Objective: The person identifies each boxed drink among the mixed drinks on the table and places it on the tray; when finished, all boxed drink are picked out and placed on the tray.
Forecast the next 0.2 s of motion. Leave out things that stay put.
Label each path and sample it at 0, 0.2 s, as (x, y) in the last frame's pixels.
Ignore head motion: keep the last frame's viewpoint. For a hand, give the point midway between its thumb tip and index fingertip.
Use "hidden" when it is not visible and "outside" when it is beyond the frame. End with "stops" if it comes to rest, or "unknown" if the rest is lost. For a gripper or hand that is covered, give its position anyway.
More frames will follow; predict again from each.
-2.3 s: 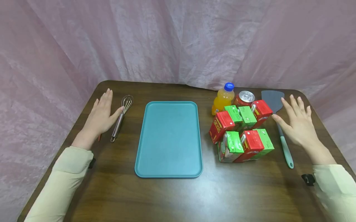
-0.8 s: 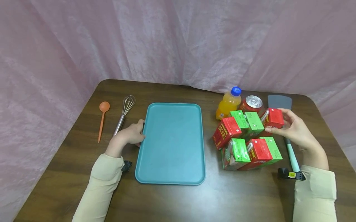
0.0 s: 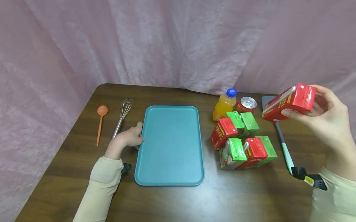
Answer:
red drink carton: (289, 103) (286, 93)
right hand: (293, 101) (290, 92)

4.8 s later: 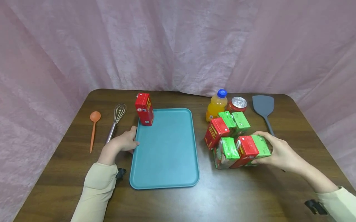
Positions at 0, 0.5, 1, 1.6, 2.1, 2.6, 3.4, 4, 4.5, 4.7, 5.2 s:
green carton with yellow flowers: (261, 150) (281, 138) (264, 113) (174, 110) (165, 111) stops
right hand: (250, 148) (280, 137) (271, 110) (171, 109) (159, 106) (158, 107) (158, 105) (159, 104) (191, 134) (214, 142) (241, 148)

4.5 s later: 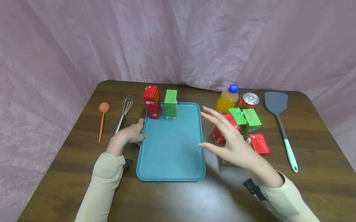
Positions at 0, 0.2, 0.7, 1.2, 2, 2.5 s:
red drink carton: (258, 146) (258, 146) (258, 146) (256, 150) (278, 130) (231, 107)
right hand: (199, 130) (223, 139) (250, 146) (254, 149) (287, 123) (242, 100)

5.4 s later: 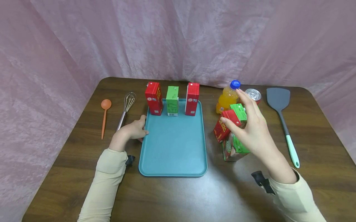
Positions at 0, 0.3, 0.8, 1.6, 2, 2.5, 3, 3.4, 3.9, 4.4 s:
green carton with yellow flowers: (252, 118) (252, 118) (252, 117) (256, 121) (267, 118) (281, 107) (222, 103) (181, 112) (156, 119) (152, 124)
right hand: (227, 106) (245, 110) (245, 116) (249, 122) (266, 117) (282, 105) (222, 104) (175, 111) (149, 118) (145, 121)

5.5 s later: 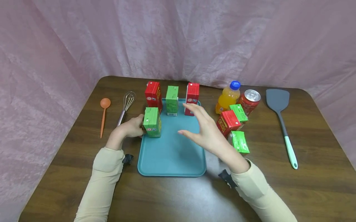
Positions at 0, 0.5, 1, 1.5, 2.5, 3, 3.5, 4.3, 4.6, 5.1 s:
red drink carton: (228, 123) (228, 123) (226, 127) (226, 126) (210, 109) (182, 115) (175, 120) stops
right hand: (179, 118) (220, 120) (222, 122) (222, 122) (209, 106) (177, 111) (168, 115) (170, 112) (187, 117) (224, 112)

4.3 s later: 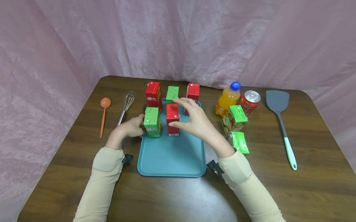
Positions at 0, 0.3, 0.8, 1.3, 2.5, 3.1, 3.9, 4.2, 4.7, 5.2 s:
green-topped juice carton: (235, 120) (235, 120) (235, 120) (235, 120) (236, 121) (237, 112) (198, 117) (194, 123) stops
right hand: (170, 112) (188, 117) (224, 113) (233, 114) (232, 118) (233, 110) (194, 115) (189, 117) (190, 115) (196, 117)

